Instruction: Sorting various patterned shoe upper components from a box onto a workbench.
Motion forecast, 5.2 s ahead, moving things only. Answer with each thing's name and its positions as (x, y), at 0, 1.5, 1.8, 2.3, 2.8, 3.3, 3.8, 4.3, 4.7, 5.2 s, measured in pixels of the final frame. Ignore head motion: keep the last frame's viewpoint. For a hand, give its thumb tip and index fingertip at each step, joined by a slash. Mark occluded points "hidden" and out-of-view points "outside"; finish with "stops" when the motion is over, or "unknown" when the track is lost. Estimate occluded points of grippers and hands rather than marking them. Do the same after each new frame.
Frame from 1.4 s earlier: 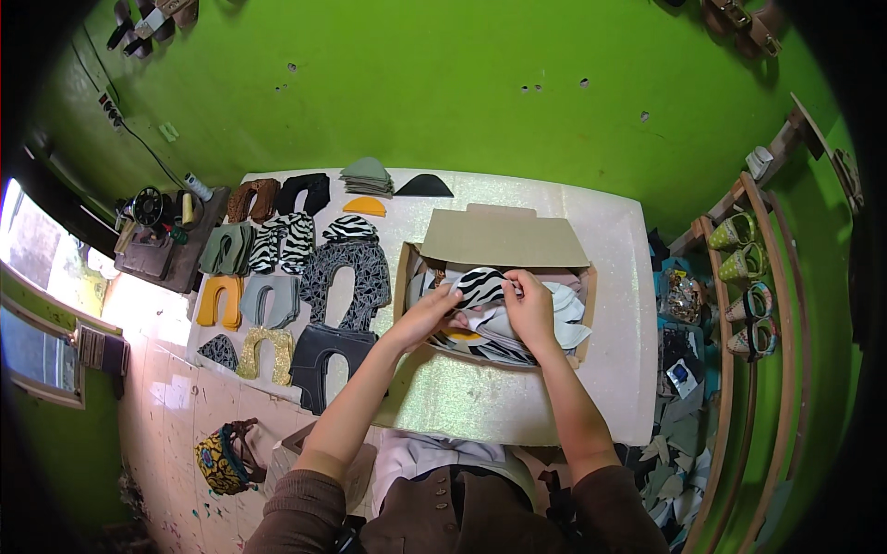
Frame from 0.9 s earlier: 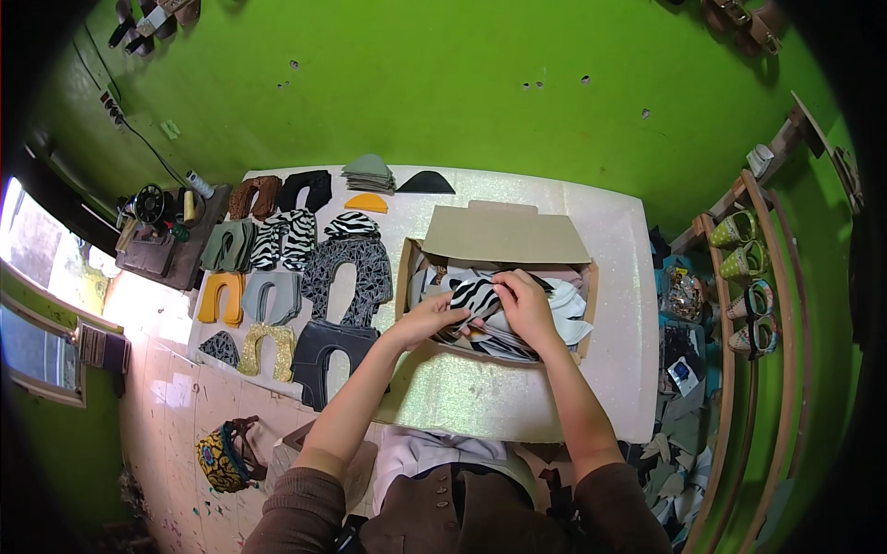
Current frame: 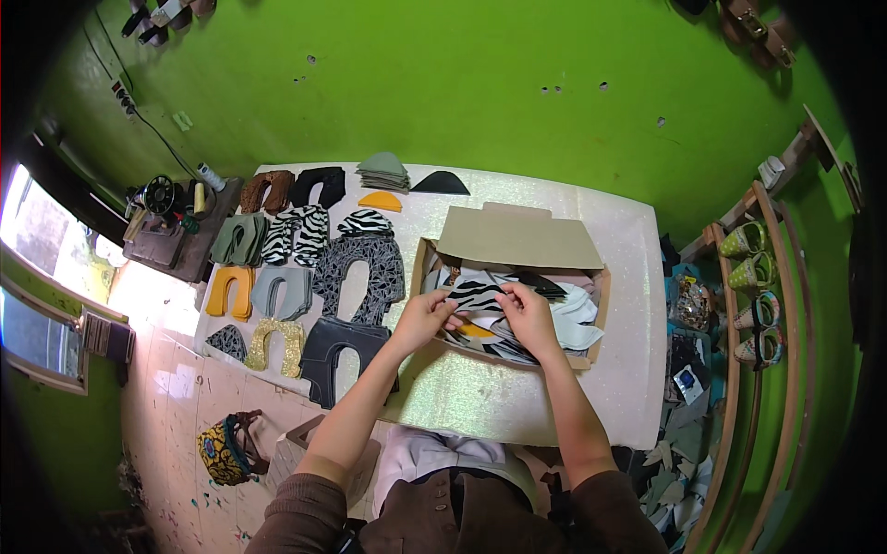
zebra-print toe piece: (475, 292) (375, 224) (374, 225) (367, 220) stops
zebra-print toe piece: hidden hidden hidden hidden hidden hidden hidden (510, 283) (504, 292) (499, 302)
left hand: (456, 302)/(461, 303) (358, 231)/(354, 225) (358, 236)/(354, 223) (359, 256)/(361, 233) (427, 273)/(434, 249) (481, 307)/(489, 295) (472, 300)/(476, 292) (480, 301)/(483, 284) (474, 290)/(479, 281) (473, 305)/(486, 296)
right hand: (498, 298)/(503, 291) (397, 230)/(400, 224) (394, 236)/(397, 222) (360, 255)/(360, 232) (434, 267)/(430, 244) (502, 301)/(497, 293) (523, 296)/(516, 291) (529, 293)/(530, 287) (529, 297)/(522, 292) (517, 304)/(521, 291)

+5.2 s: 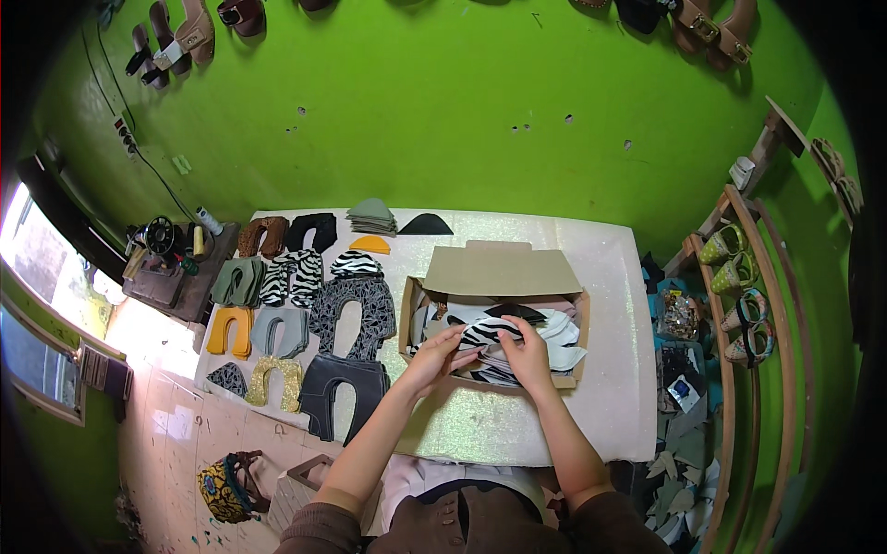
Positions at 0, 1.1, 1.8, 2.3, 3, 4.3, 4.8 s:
zebra-print toe piece: (484, 332) (461, 349) (403, 319) (348, 308) (359, 264) stops
left hand: (459, 336)/(471, 328) (450, 345)/(460, 345) (390, 324)/(396, 315) (337, 327)/(339, 308) (347, 278)/(347, 263) (374, 299)/(375, 272) (445, 324)/(449, 310)
right hand: (501, 332)/(504, 320) (466, 346)/(464, 339) (420, 321)/(420, 311) (368, 317)/(371, 304) (380, 270)/(379, 255) (379, 297)/(380, 265) (463, 336)/(464, 329)

